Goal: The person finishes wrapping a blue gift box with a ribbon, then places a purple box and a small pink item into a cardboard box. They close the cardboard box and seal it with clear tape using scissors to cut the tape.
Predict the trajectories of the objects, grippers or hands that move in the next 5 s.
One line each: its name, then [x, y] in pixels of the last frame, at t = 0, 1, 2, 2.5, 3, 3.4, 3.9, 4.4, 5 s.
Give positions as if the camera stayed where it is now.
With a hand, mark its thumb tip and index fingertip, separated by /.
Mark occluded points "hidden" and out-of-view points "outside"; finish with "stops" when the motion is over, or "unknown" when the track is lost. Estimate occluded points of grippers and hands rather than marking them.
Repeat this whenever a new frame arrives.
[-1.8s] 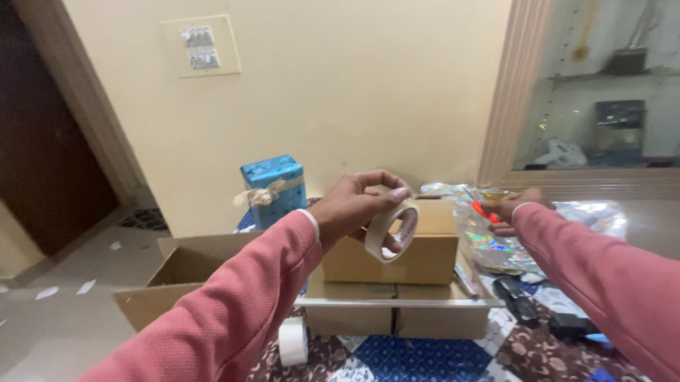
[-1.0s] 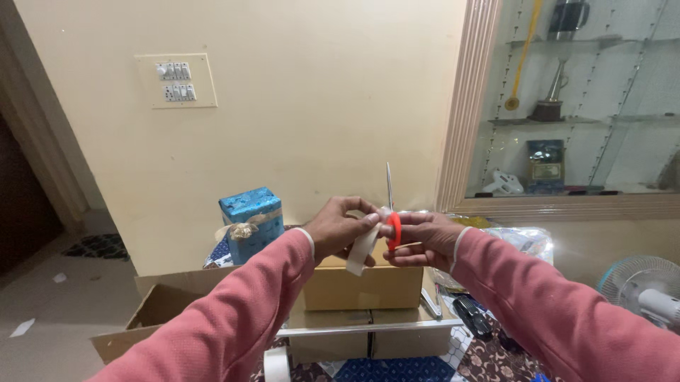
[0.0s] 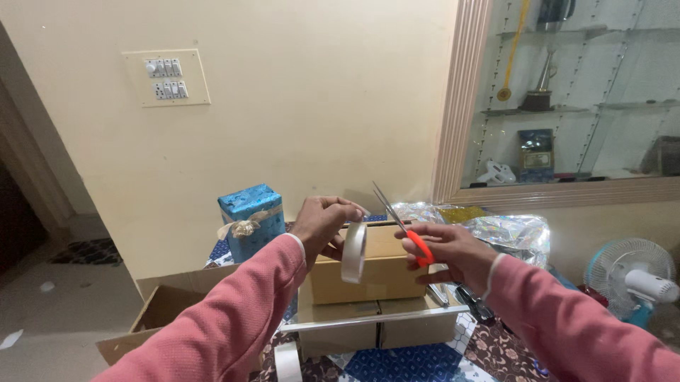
roll of clear tape: [354, 251] [356, 259] [354, 257] [300, 275] [275, 299] [258, 316] [240, 335] [266, 324] [296, 312]
orange-handled scissors: [409, 233] [419, 251] [447, 233] [417, 254] [399, 257] [396, 258] [391, 260] [405, 251] [441, 254]
strip of clear tape: hidden hidden [364, 206] [297, 222] hidden hidden hidden hidden hidden
left hand: [355, 214]/[364, 215] [375, 219]/[376, 222] [361, 205]/[364, 205] [294, 222]/[294, 223] [267, 234]/[268, 231] [265, 290]/[274, 288] [270, 311]/[270, 310] [291, 273]/[297, 268] [302, 278]/[302, 281]
right hand: [411, 243]/[400, 237] [424, 256]/[408, 246] [453, 244]/[439, 238] [429, 269]/[427, 258] [411, 272]/[410, 264] [415, 272]/[411, 264] [405, 274]/[406, 265] [413, 263]/[417, 256] [451, 263]/[449, 259]

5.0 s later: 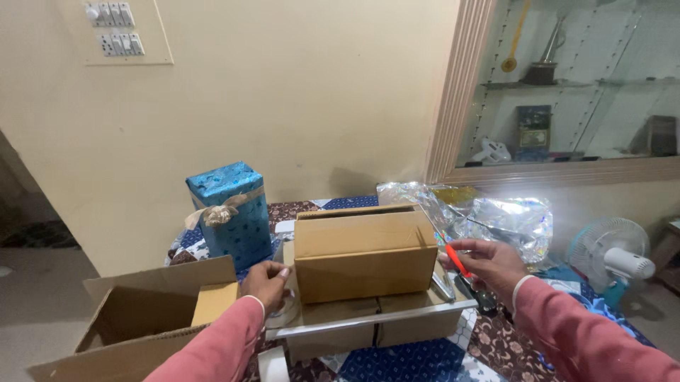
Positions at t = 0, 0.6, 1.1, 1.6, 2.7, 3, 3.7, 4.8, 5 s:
roll of clear tape: [282, 311] [280, 300] [278, 289] hidden hidden hidden hidden hidden hidden
orange-handled scissors: [447, 247] [464, 293] [443, 284] [453, 290] stops
strip of clear tape: hidden [322, 209] [356, 206] [387, 200] [405, 200] [414, 214] [402, 225] [392, 228] [393, 228]
left hand: [286, 272]/[286, 275] [312, 210]/[310, 210] [353, 204]/[352, 205] [383, 195]/[381, 207] [390, 215]/[388, 215] [399, 223]/[399, 218] [367, 242]/[366, 241] [368, 244]/[365, 247] [371, 239]/[366, 242]
right hand: [454, 254]/[450, 249] [469, 294]/[473, 290] [448, 288]/[440, 275] [396, 211]/[392, 192] [411, 199]/[414, 217] [424, 212]/[425, 218] [430, 214]/[432, 221] [409, 221]/[414, 226] [409, 219]/[414, 224]

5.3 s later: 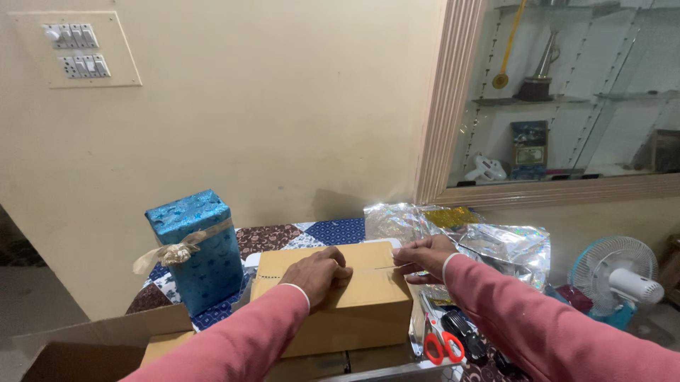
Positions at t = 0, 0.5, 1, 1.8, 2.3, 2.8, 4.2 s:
strip of clear tape: [374, 263] [375, 265] [376, 265] [378, 266] [389, 266] [387, 261] [399, 262]
left hand: [343, 280]/[339, 286] [346, 278]/[344, 277] [354, 298]/[347, 266] [360, 292]/[342, 289] [370, 281]/[372, 271] [400, 274]/[388, 254] [392, 262]/[389, 263]
right hand: [396, 253]/[399, 255] [400, 255]/[400, 256] [402, 264]/[402, 262] [403, 260]/[405, 265] [396, 264]/[402, 268] [393, 261]/[401, 264] [406, 257]/[412, 265]

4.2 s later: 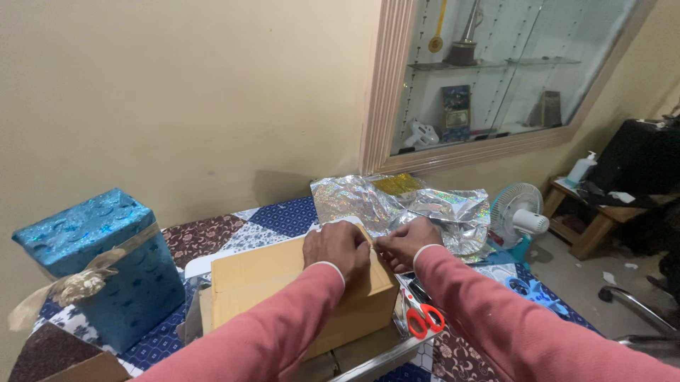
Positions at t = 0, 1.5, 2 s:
left hand: [367, 249]/[361, 249] [367, 263]/[364, 258] [380, 305]/[363, 251]
right hand: [377, 239]/[383, 245] [382, 254]/[381, 241] [375, 283]/[374, 249]

